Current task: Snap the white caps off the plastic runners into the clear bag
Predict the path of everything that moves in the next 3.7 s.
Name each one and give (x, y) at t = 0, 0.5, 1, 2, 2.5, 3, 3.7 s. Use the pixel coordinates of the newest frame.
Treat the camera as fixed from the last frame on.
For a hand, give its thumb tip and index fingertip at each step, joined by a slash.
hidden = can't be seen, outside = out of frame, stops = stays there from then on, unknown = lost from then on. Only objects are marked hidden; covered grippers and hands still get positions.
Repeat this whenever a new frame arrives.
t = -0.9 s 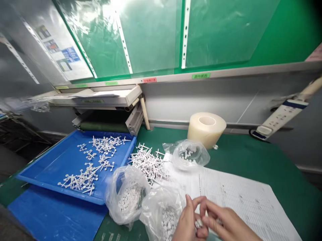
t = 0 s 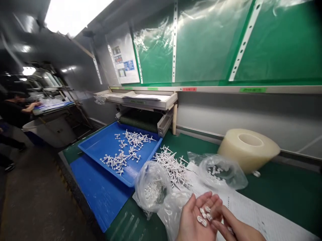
handful of small white caps: (204, 216) (220, 227) (223, 232) (226, 235) (228, 236) (226, 238) (224, 240)
handful of small white caps: hidden hidden outside outside outside outside (257, 240)
left hand: (193, 191)/(210, 193) (210, 201)/(229, 205) (210, 199)/(234, 203) (245, 227)/(245, 239) (254, 240)/outside (229, 209)/(255, 236) (213, 202)/(243, 215)

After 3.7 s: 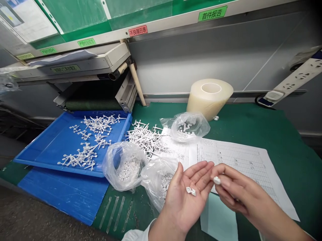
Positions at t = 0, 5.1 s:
left hand: (181, 161)/(206, 163) (68, 185)/(82, 186)

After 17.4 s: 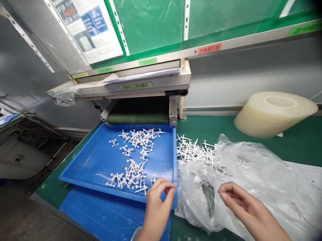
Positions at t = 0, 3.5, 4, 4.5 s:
white plastic runner with caps: hidden outside outside (204, 234)
left hand: (173, 189)/(180, 193) outside outside (209, 238)/(212, 235)

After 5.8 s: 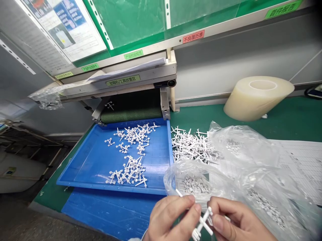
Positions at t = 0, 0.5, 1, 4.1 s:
white plastic runner with caps: (200, 220) (181, 208) (179, 191) (214, 203)
left hand: (192, 213)/(197, 206) (181, 201)/(186, 198) (182, 193)/(184, 190) unknown

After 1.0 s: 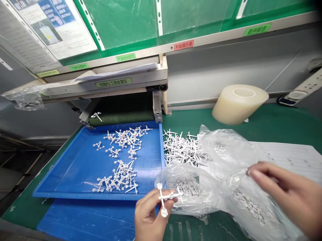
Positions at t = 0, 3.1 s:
white plastic runner with caps: (170, 196) (203, 207)
right hand: (248, 173)/(253, 183) (227, 210)/(215, 209)

